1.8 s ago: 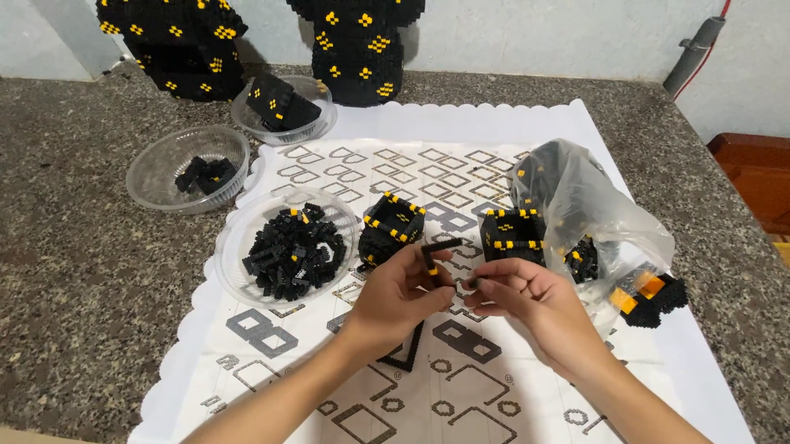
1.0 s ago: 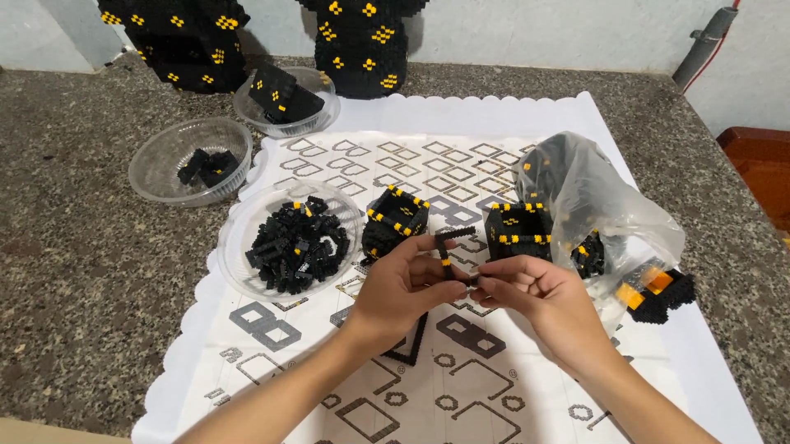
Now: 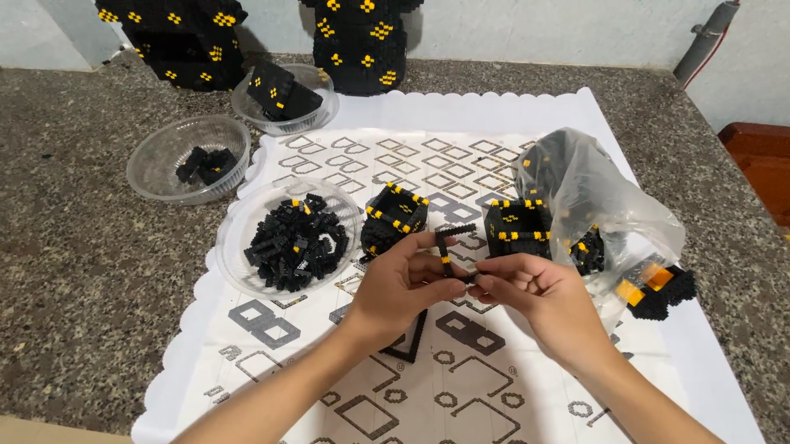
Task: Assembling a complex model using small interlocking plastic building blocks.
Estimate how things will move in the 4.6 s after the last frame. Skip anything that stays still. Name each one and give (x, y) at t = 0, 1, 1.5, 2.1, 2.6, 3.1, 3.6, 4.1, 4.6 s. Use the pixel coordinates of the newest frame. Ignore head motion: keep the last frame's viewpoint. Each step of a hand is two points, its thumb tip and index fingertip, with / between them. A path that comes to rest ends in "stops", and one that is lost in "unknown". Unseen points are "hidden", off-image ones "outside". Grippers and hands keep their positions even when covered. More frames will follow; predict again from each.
U-shaped black brick frame with yellow stud: (446, 257) (446, 257) (446, 256) (445, 258) (445, 260) (453, 265) (454, 289) (454, 300) (458, 305)
small white plastic hammer: (433, 221) (433, 221) (433, 221) (433, 221) (433, 221) (433, 221) (433, 221) (435, 232) (470, 283)
left hand: (462, 286)/(456, 246) (462, 288)/(458, 245) (461, 287)/(458, 245) (462, 285)/(458, 247) (462, 286)/(456, 252) (443, 261)/(434, 243) (422, 266)/(414, 261) (412, 242)/(425, 231) (454, 285)/(469, 273)
right hand: (484, 283)/(476, 271) (485, 283)/(478, 272) (486, 283)/(480, 273) (481, 289)/(476, 273) (478, 293)/(472, 277) (492, 279)/(483, 263) (491, 291)/(484, 276) (476, 308)/(478, 275) (476, 314)/(481, 266)

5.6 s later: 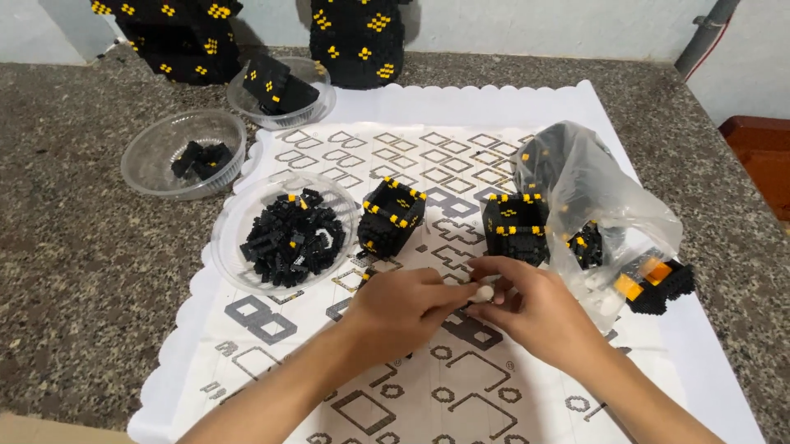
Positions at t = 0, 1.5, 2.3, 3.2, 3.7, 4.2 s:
small white plastic hammer: (478, 294) (441, 257) (430, 245) stops
left hand: (453, 299)/(478, 289) (429, 264)/(441, 250) (416, 256)/(429, 238) stops
right hand: (473, 309)/(470, 271) (485, 307)/(478, 273) stops

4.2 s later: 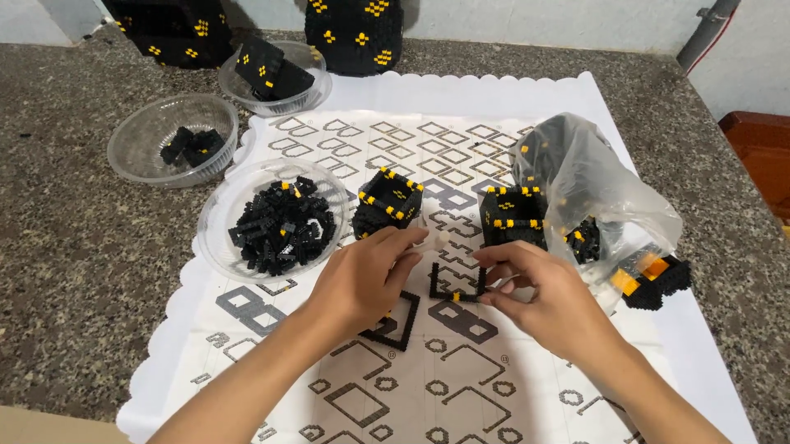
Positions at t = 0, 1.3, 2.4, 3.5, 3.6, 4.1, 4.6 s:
U-shaped black brick frame with yellow stud: (457, 294) (456, 292) (455, 295) (457, 282) (457, 280) (466, 281) (464, 281)
small white plastic hammer: (430, 242) (406, 205) (417, 249) (405, 228) (403, 226) stops
left hand: (412, 250)/(424, 228) (391, 223)/(402, 199) (429, 271)/(417, 263) (422, 248)/(416, 242) (417, 246)/(411, 240) (435, 253)/(423, 243) (427, 257)/(427, 221)
right hand: (484, 298)/(479, 259) (487, 298)/(481, 259) (483, 299)/(474, 263) (492, 296)/(480, 259) (495, 294)/(482, 256) (503, 283)/(489, 260) (504, 280)/(492, 260)

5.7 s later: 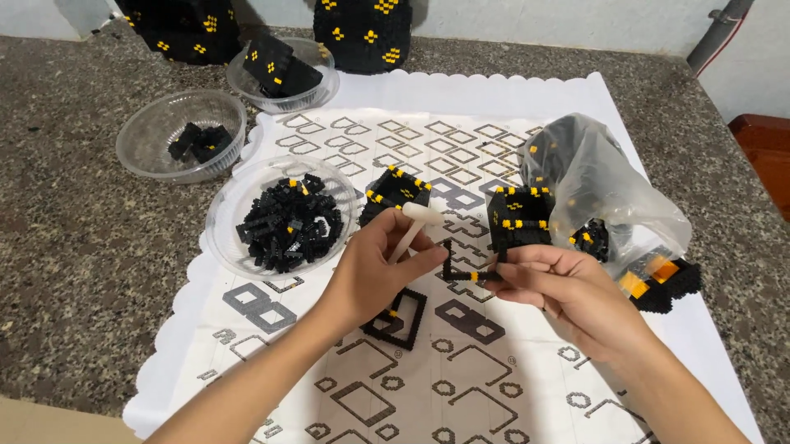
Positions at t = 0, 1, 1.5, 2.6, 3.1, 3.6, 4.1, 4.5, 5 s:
U-shaped black brick frame with yellow stud: (474, 275) (466, 277) (467, 283) (466, 327) (474, 309) (472, 308) (469, 303) (470, 307) (467, 296)
small white plastic hammer: (416, 224) (421, 227) (420, 233) hidden (439, 276) (463, 268) (453, 283) (454, 253) (443, 242)
left hand: (442, 251)/(435, 232) (435, 259)/(429, 246) (429, 247)/(422, 244) (469, 293)/(462, 287) (424, 255)/(438, 239) (449, 275)/(456, 269) (440, 287)/(441, 291) (434, 258)/(441, 248) (430, 263)/(435, 247)
right hand: (511, 275)/(501, 261) (497, 274)/(490, 276) (493, 280)/(484, 271) (480, 307)/(472, 275) (492, 288)/(484, 275) (481, 297)/(481, 270) (478, 309)/(478, 277) (492, 315)/(483, 270) (489, 306)/(484, 274)

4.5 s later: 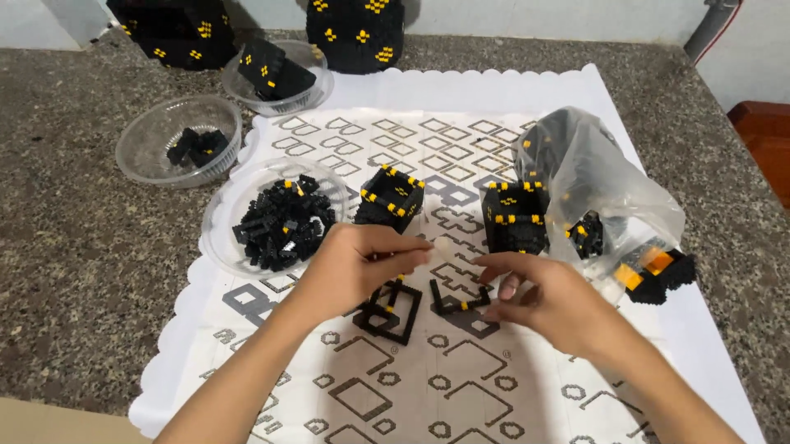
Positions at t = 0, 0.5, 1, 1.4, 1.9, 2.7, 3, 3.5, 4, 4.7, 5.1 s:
U-shaped black brick frame with yellow stud: (463, 303) (460, 292) (457, 302) (457, 300) (459, 302) (417, 208) (436, 230) (453, 256) (454, 256) (455, 316) (461, 305)
small white plastic hammer: (436, 252) (426, 240) (418, 238) stops
small black brick: hidden hidden hidden hidden hidden hidden hidden hidden (575, 233) (505, 302) (490, 284)
left hand: (423, 257)/(430, 246) (421, 262)/(426, 246) (437, 295)/(442, 267) (435, 294)/(443, 264) (436, 295)/(445, 266) (380, 207)/(378, 190) (398, 225)/(402, 209) (422, 246)/(427, 233) (423, 245)/(428, 233) (464, 298)/(462, 266) (464, 311)/(468, 302)
right hand: (484, 311)/(476, 267) (482, 302)/(476, 271) (619, 241)/(611, 243) (586, 247)/(575, 223) (588, 244)/(580, 233) (588, 242)/(596, 243) (589, 237)/(586, 234) (591, 231)/(585, 227) (591, 236)/(577, 219) (508, 307)/(497, 296) (499, 290)/(489, 274)

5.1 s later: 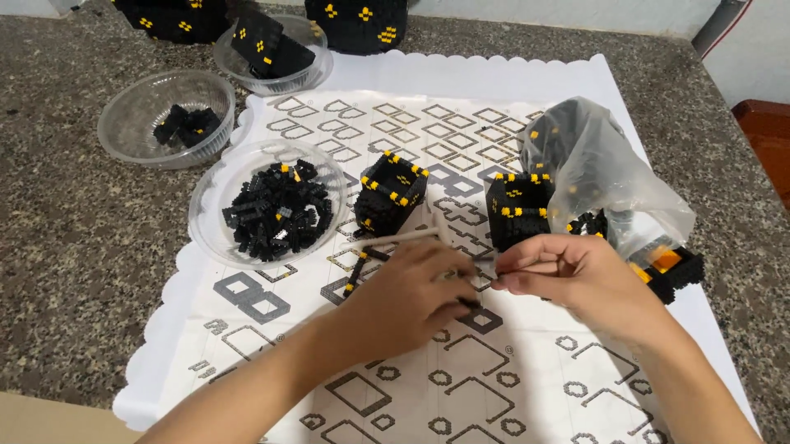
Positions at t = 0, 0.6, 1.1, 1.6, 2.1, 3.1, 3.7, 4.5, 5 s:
U-shaped black brick frame with yellow stud: (467, 300) (462, 237) (460, 239) (460, 238) (460, 234) (465, 237) (467, 248) (459, 275) (453, 296)
small black brick: (496, 279) (482, 265) (476, 269) (475, 268) (475, 266) (474, 268) hidden hidden hidden
left hand: (470, 306)/(474, 297) (459, 270)/(464, 259) (460, 276)/(443, 257) (459, 273)/(439, 255) (459, 269)/(438, 253) (462, 270)/(441, 260) (466, 277)/(444, 270) (418, 235)/(421, 226) (415, 234)/(423, 227)
right hand: (506, 285)/(495, 268) (497, 273)/(497, 263) (486, 279)/(486, 262) (484, 278)/(486, 260) (490, 273)/(487, 256) (476, 282)/(485, 262) (480, 279)/(477, 259) (493, 293)/(482, 274) (478, 303)/(472, 263)

